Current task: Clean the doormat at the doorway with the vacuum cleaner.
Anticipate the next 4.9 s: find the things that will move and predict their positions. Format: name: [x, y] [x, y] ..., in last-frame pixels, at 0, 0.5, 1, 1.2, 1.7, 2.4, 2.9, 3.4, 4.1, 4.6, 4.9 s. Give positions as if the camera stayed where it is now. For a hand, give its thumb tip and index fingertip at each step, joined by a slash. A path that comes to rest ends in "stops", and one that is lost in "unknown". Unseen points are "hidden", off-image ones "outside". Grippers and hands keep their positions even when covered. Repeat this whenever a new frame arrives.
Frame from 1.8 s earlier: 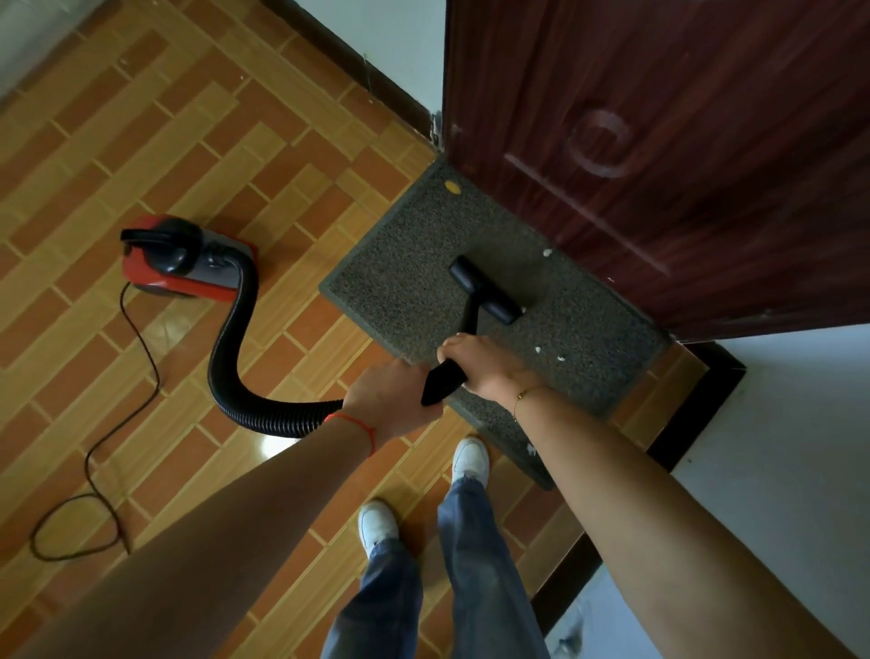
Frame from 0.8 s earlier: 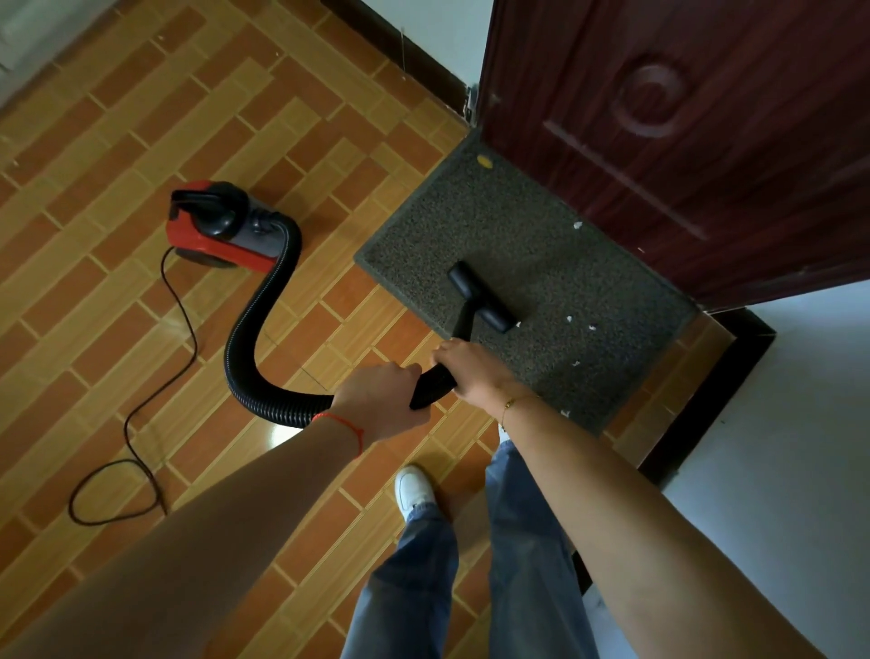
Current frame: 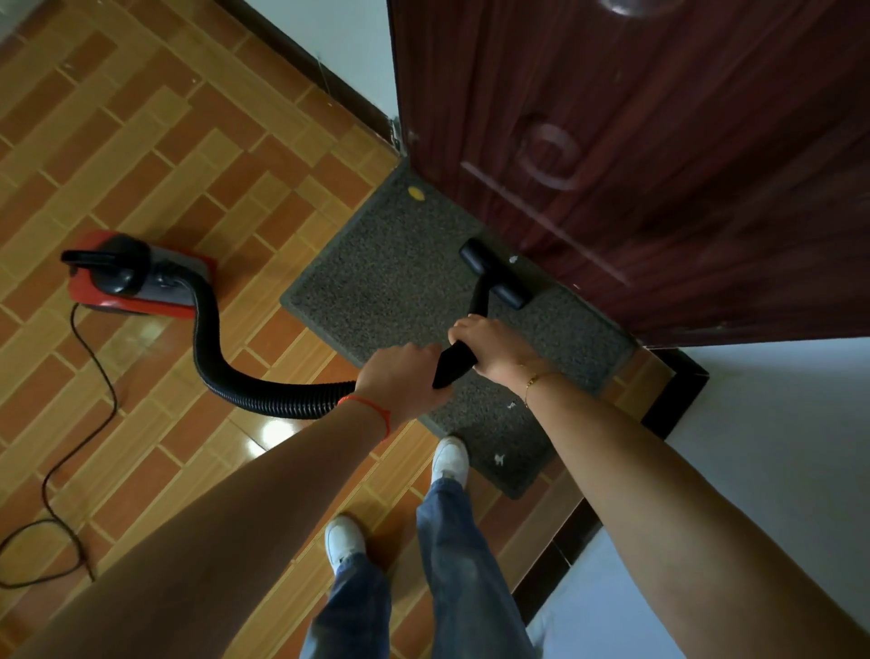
black vacuum wand with hose and floor nozzle: [478, 302] [514, 277] [469, 305] [437, 332] [345, 407] [329, 422] [419, 334] [480, 266] [421, 310] [306, 410] [250, 454]
left hand: [448, 375]/[433, 358] [489, 348]/[473, 331] [434, 379]/[417, 370] [397, 409]/[383, 399] [292, 494]/[283, 476] [277, 515]/[266, 498] [383, 413]/[367, 403] [453, 336]/[438, 326] [387, 387]/[368, 381] [257, 504]/[248, 481] [194, 549]/[187, 524]
right hand: [474, 350]/[459, 347] [510, 328]/[491, 323] [459, 353]/[443, 352] [428, 379]/[411, 379] [338, 449]/[319, 447] [330, 468]/[308, 462] [417, 380]/[400, 382] [476, 316]/[461, 319] [416, 359]/[400, 360] [307, 453]/[286, 456] [255, 494]/[234, 491]

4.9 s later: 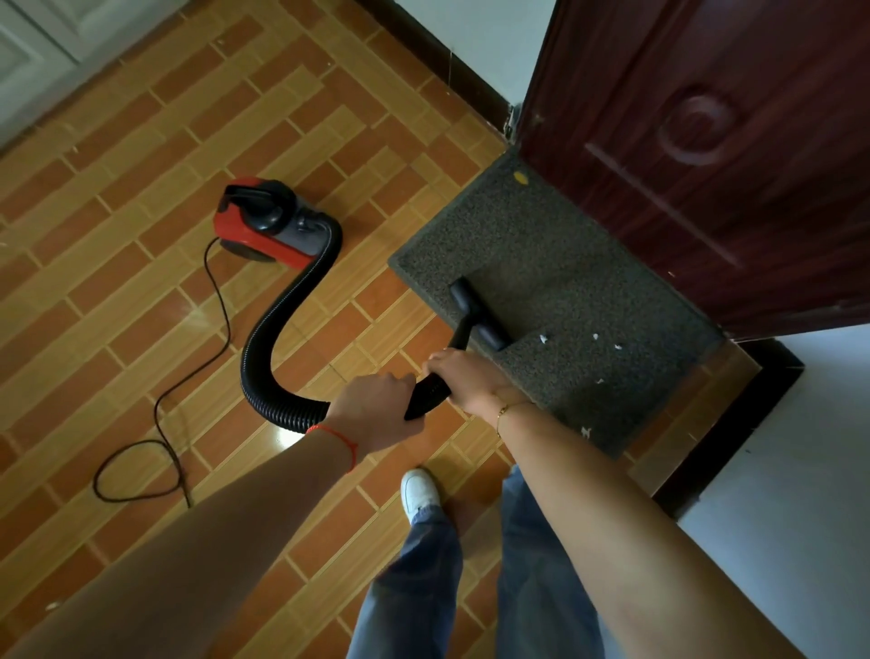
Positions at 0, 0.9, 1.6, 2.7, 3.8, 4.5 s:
black vacuum wand with hose and floor nozzle: [459, 337] [527, 283] [631, 187] [517, 260] [449, 272] [540, 151]
left hand: [422, 405]/[407, 389] [497, 347]/[480, 336] [615, 239]/[597, 235] [487, 318]/[470, 309] [423, 340]/[407, 332] [525, 206]/[513, 206]
right hand: [450, 379]/[429, 376] [517, 331]/[499, 329] [615, 239]/[602, 239] [502, 304]/[488, 308] [450, 319]/[431, 322] [537, 206]/[521, 206]

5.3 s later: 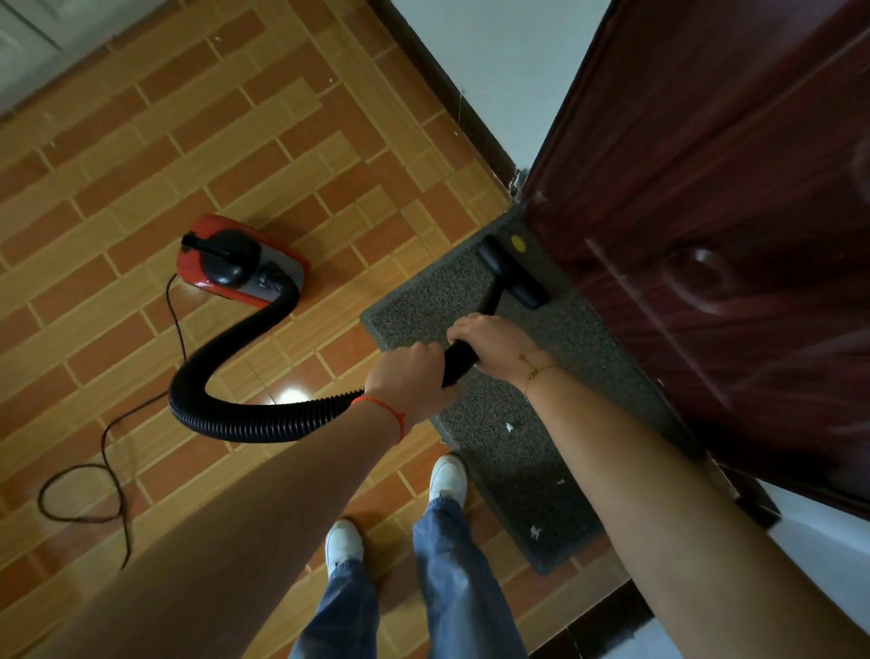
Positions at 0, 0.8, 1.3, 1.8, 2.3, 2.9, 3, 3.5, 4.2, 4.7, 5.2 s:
black vacuum wand with hose and floor nozzle: [488, 302] [327, 437] [302, 481] [405, 467] [544, 420] [613, 403] [609, 410] [533, 491] [387, 592] [387, 588] [475, 540]
left hand: [448, 374]/[434, 370] [259, 516]/[249, 498] [223, 557]/[217, 533] [334, 539]/[327, 512] [490, 486]/[474, 475] [568, 468]/[552, 455] [565, 477]/[548, 461] [472, 558]/[459, 538] outside/[305, 629] [310, 658]/[306, 624] [404, 609]/[395, 580]
right hand: [475, 349]/[459, 352] [312, 474]/[299, 472] [284, 511]/[277, 501] [379, 500]/[371, 501] [520, 457]/[509, 458] [584, 437]/[578, 442] [580, 445]/[572, 449] [495, 524]/[494, 529] [358, 611]/[350, 619] [360, 609]/[350, 616] [442, 568]/[432, 559]

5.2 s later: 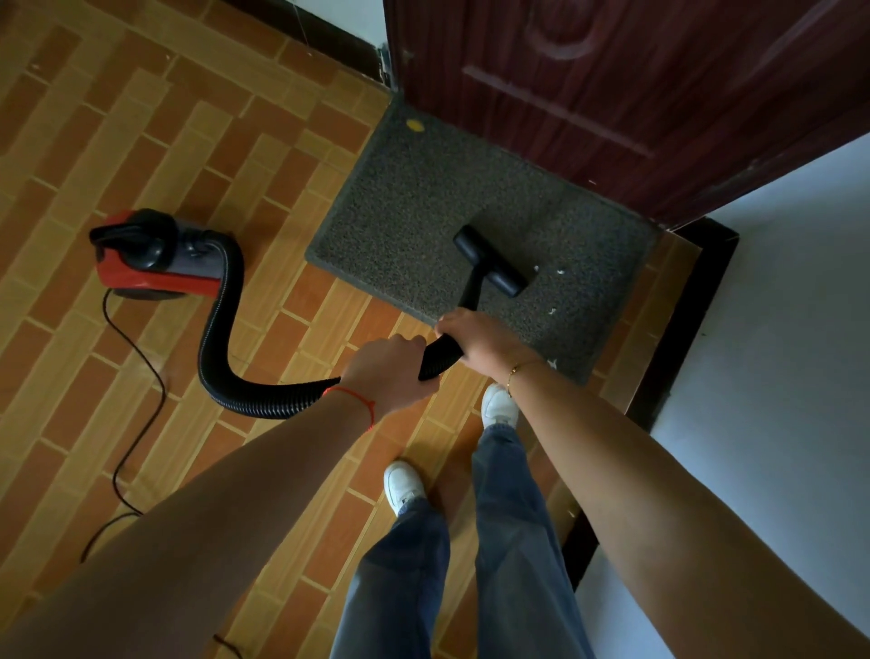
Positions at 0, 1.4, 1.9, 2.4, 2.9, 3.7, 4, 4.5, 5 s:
black vacuum wand with hose and floor nozzle: [470, 294] [566, 181] [479, 272] [404, 362] [415, 354] [544, 206] [576, 165] [581, 161] [532, 241]
left hand: [434, 369]/[416, 357] [541, 244]/[521, 236] [444, 350]/[426, 339] [359, 448]/[343, 429] [376, 436]/[359, 418] [525, 276]/[506, 272] [559, 228]/[539, 226] [561, 224]/[539, 221] [506, 315]/[487, 310]
right hand: [459, 347]/[447, 344] [548, 243]/[532, 235] [466, 328]/[451, 327] [393, 408]/[379, 407] [402, 400]/[392, 396] [538, 265]/[523, 263] [566, 227]/[550, 224] [566, 220]/[560, 219] [515, 295]/[512, 299]

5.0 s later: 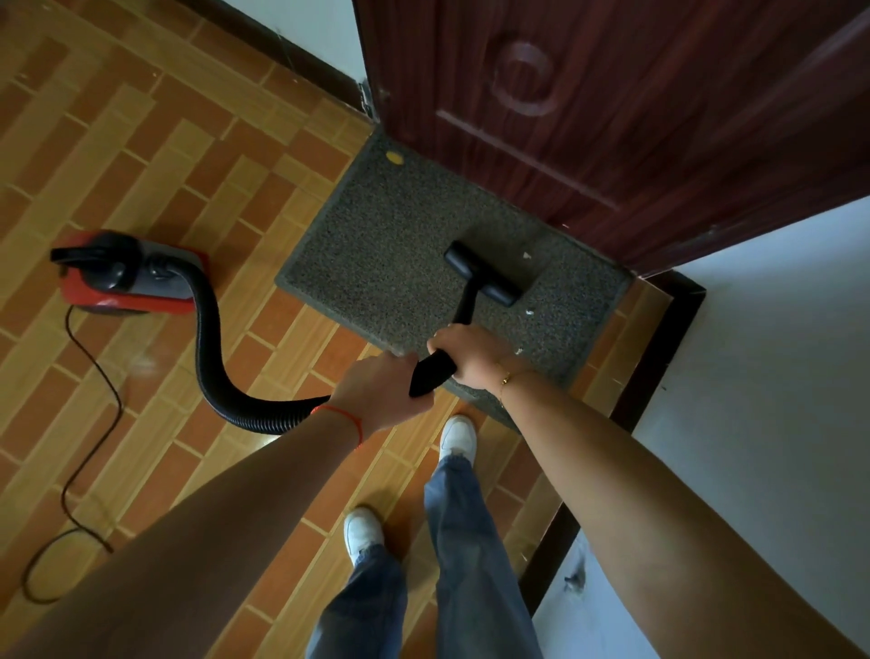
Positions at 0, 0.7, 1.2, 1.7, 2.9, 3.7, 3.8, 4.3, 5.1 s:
black vacuum wand with hose and floor nozzle: [465, 307] [368, 433] [378, 422] [483, 315] [513, 269] [376, 409] [360, 421] [351, 432] [520, 320]
left hand: [429, 384]/[411, 377] [317, 523]/[304, 502] [323, 509]/[308, 489] [446, 392]/[429, 380] [475, 338]/[457, 327] [317, 502]/[306, 480] [299, 517]/[287, 493] [288, 521]/[277, 495] [478, 392]/[462, 377]
right hand: [449, 357]/[444, 362] [352, 477]/[346, 479] [358, 465]/[350, 467] [467, 369]/[455, 362] [490, 323]/[481, 320] [354, 459]/[346, 459] [338, 471]/[330, 470] [334, 479]/[323, 476] [498, 375]/[486, 368]

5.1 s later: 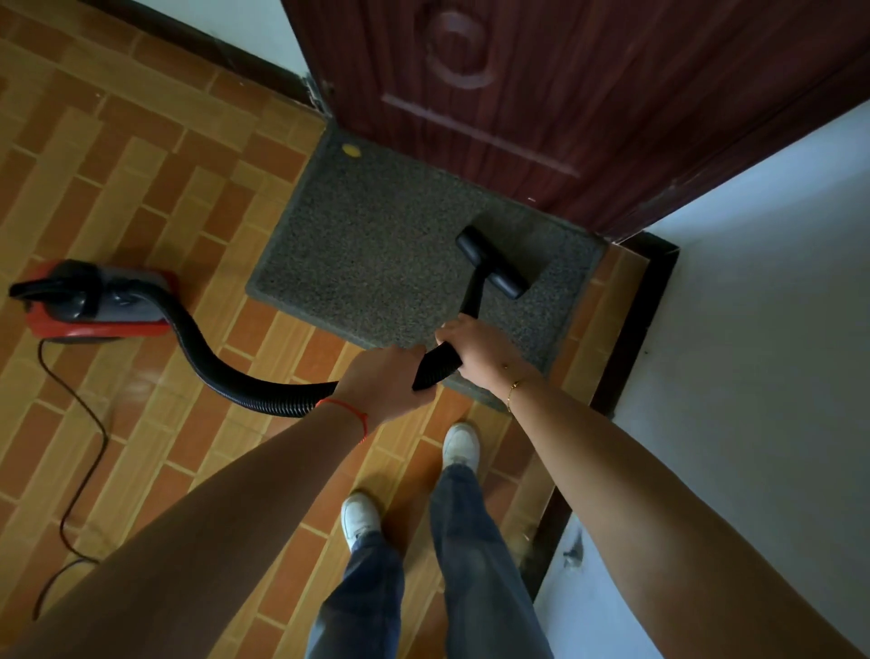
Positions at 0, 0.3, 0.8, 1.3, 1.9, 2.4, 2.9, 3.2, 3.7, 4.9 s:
black vacuum wand with hose and floor nozzle: [472, 298] [511, 253] [525, 246] [468, 314] [376, 429] [366, 439] [432, 351] [475, 289] [518, 231] [397, 398]
left hand: [434, 375]/[417, 362] [478, 324]/[459, 313] [502, 320]/[483, 312] [438, 401]/[418, 393] [334, 530]/[316, 518] [322, 541]/[305, 527] [403, 445]/[386, 435] [453, 376]/[433, 371] [495, 309]/[477, 305] [353, 497]/[336, 481]
right hand: [459, 356]/[446, 350] [495, 312]/[482, 306] [517, 307]/[501, 298] [460, 371]/[445, 366] [371, 481]/[353, 472] [364, 492]/[343, 479] [432, 411]/[411, 401] [471, 346]/[452, 340] [513, 289]/[492, 284] [381, 450]/[376, 453]

